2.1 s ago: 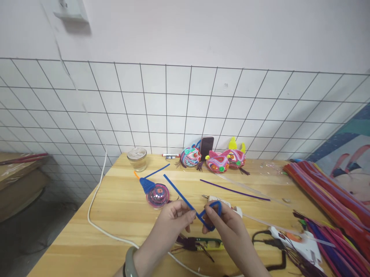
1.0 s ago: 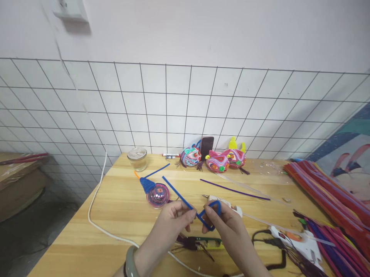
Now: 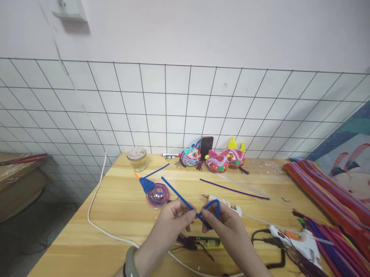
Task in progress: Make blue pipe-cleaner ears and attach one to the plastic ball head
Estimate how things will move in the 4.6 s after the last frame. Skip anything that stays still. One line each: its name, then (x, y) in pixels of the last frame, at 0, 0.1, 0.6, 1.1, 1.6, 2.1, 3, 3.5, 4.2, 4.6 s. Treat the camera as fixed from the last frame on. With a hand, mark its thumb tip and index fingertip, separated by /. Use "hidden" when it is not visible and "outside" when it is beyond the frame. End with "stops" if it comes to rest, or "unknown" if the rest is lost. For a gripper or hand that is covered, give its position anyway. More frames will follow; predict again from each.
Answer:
blue pipe cleaner with triangular loop: (195, 212) (195, 212) (195, 212) (194, 212) (195, 213) (194, 213) (190, 205) stops
left hand: (199, 210)/(199, 212) (199, 211)/(199, 211) (200, 213)/(199, 210) (199, 213)/(197, 211) (200, 214)/(196, 211) (199, 214)/(197, 211) (192, 206)/(187, 205) stops

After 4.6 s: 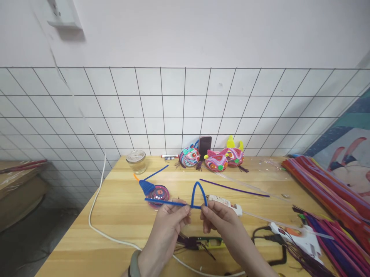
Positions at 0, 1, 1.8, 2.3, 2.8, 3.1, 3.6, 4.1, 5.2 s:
blue pipe cleaner with triangular loop: (188, 205) (193, 214) (192, 216) (192, 217) (191, 219) (192, 220) (192, 223) (193, 224) (194, 226)
left hand: (190, 206)/(187, 206) (195, 210)/(195, 211) (198, 211)/(197, 215) (198, 212)/(196, 216) (198, 215)/(194, 218) (196, 216)/(195, 218) (197, 218)/(197, 220) (199, 220)/(198, 222) (202, 222)/(197, 225)
right hand: (202, 205)/(203, 218) (209, 202)/(206, 196) (207, 202)/(204, 199) (207, 204)/(204, 202) (207, 207)/(203, 203) (210, 211)/(206, 203) (210, 212)/(208, 208) (211, 213)/(208, 211) (211, 210)/(206, 206)

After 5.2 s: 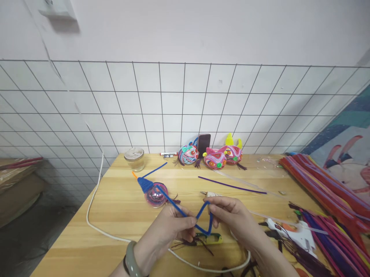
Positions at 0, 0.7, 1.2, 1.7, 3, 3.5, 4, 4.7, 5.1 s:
blue pipe cleaner with triangular loop: (193, 222) (193, 225) (193, 226) (193, 226) (194, 227) (194, 228) stops
left hand: (200, 219)/(195, 222) (201, 221)/(195, 223) (201, 223)/(195, 225) (201, 223)/(194, 224) (202, 225)/(194, 226) (201, 226)/(195, 228) (203, 228)/(196, 228) stops
right hand: (209, 207)/(205, 203) (209, 207)/(205, 207) (209, 206)/(205, 207) (209, 205)/(206, 208) (214, 215)/(208, 206) (214, 212)/(209, 208) (213, 220)/(207, 212) (216, 221)/(208, 208) (214, 224)/(208, 213)

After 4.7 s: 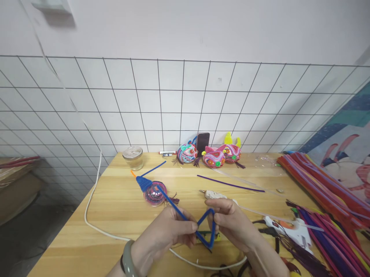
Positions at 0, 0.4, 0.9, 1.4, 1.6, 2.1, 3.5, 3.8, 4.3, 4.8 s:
blue pipe cleaner with triangular loop: (194, 228) (194, 229) (194, 230) (195, 232) (194, 232) (194, 229) (187, 216) (188, 219) (186, 215) (186, 214)
left hand: (201, 226)/(194, 226) (201, 227)/(195, 226) (201, 229)/(196, 229) (203, 232)/(199, 232) (202, 231)/(197, 231) (199, 224)/(198, 237) (195, 216)/(190, 230) (196, 220)/(191, 232) (194, 217)/(188, 228) (193, 214)/(187, 226)
right hand: (215, 220)/(207, 206) (213, 222)/(207, 211) (215, 222)/(211, 216) (217, 220)/(212, 217) (216, 218)/(210, 215) (217, 216)/(213, 213) (203, 201)/(200, 208) (205, 201)/(205, 209) (206, 194)/(207, 211) (203, 198)/(204, 207)

